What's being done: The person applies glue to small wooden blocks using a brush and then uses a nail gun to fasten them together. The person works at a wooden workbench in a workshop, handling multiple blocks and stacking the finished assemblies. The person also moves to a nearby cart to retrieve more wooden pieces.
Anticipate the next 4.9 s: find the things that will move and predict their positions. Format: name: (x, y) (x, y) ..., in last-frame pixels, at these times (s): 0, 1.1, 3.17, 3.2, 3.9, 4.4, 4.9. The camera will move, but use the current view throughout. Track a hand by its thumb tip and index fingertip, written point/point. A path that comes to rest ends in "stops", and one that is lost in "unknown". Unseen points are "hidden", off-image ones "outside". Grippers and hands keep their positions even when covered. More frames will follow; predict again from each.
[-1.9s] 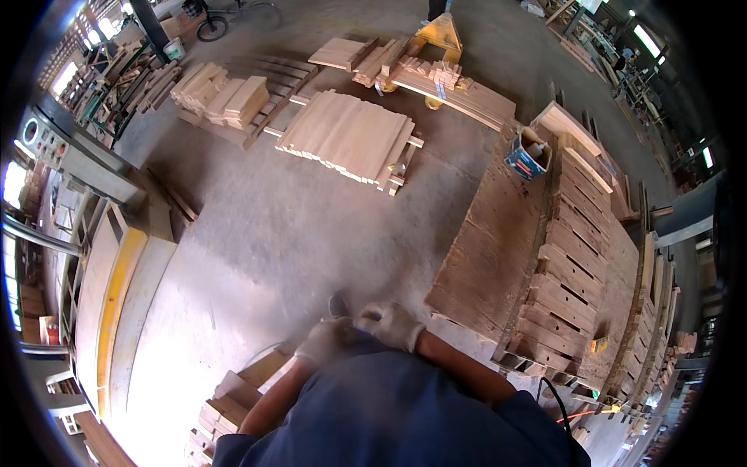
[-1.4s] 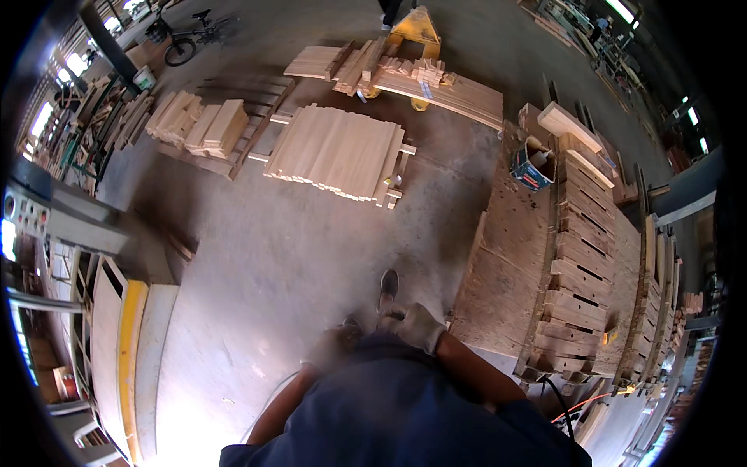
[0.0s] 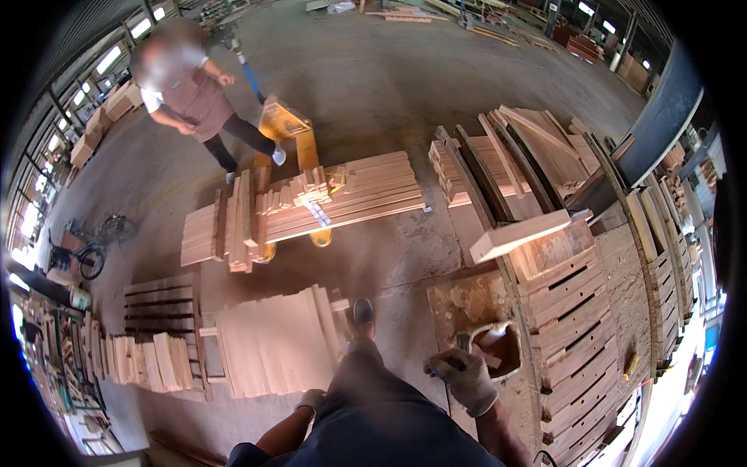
left hand: (334, 395)/(327, 396) (309, 333)/(311, 334) (363, 310)/(369, 316) (363, 309)/(369, 316) (363, 336)/(366, 340) (329, 277)/(327, 281) (371, 237)/(368, 236)
right hand: (436, 363)/(432, 365) (367, 198)/(371, 210) (334, 198)/(340, 203) (334, 197)/(340, 202) (354, 210)/(360, 215) (388, 257)/(396, 253) (392, 268)/(401, 259)

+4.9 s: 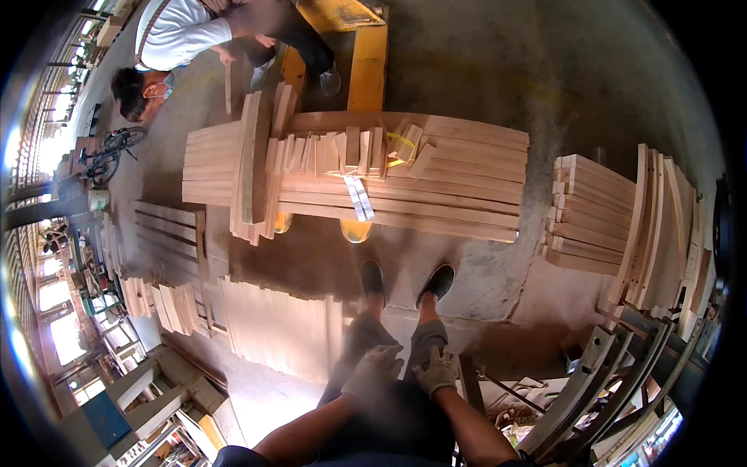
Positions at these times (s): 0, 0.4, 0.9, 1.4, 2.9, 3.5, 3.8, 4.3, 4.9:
left hand: (401, 362)/(400, 349) (378, 345)/(379, 331) (373, 339)/(371, 322) (368, 335)/(369, 315) (376, 312)/(377, 295) (364, 324)/(366, 312) stops
right hand: (415, 369)/(435, 348) (407, 361)/(429, 343) (409, 352)/(425, 341) (415, 333)/(426, 331) (451, 260)/(463, 249) (468, 241)/(472, 231) stops

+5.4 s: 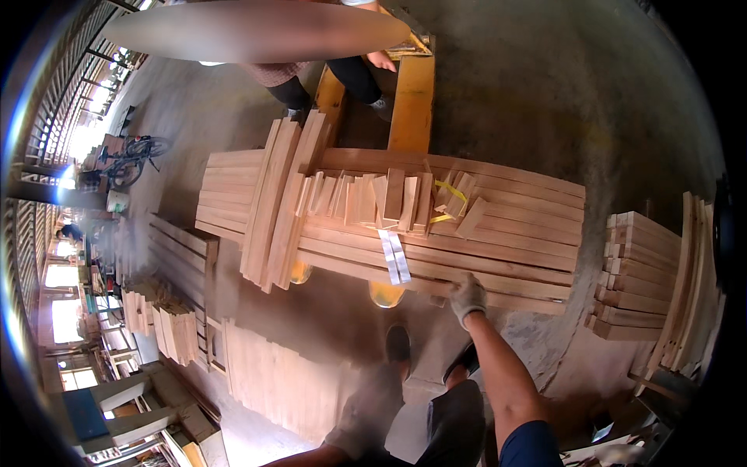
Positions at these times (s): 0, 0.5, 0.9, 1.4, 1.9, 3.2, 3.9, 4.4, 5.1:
small wooden block: (394, 194) (394, 194) (394, 194) (394, 194) (394, 194) (546, 319) (552, 307) stops
bunch of short wooden blocks: (414, 202) (423, 201) (463, 278) (494, 274) (493, 231) stops
left hand: (401, 411)/(402, 388) (398, 413)/(395, 390) (392, 407)/(392, 392) (404, 414)/(401, 392) (398, 405)/(398, 391) (382, 406)/(379, 381) (385, 407)/(385, 381) (384, 416)/(386, 394) (353, 421)/(351, 401)
right hand: (450, 283)/(463, 276) (408, 225)/(412, 232) (465, 304)/(462, 303) (491, 297)/(488, 297) (437, 280)/(447, 269) (539, 323)/(537, 323) (542, 310)/(538, 313) (446, 380)/(450, 385) (429, 434)/(438, 431)

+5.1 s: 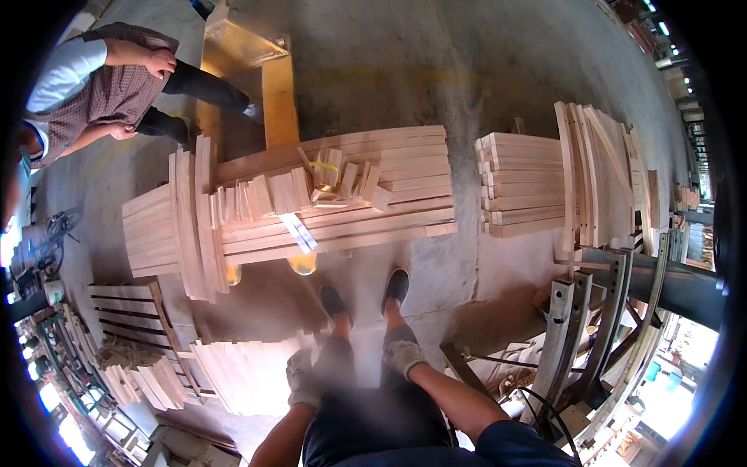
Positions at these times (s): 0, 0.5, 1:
left hand: (320, 365)/(312, 351) (302, 387)/(292, 379) (312, 386)/(302, 378)
right hand: (384, 356)/(391, 352) (395, 352)/(402, 346) (406, 345)/(412, 338)

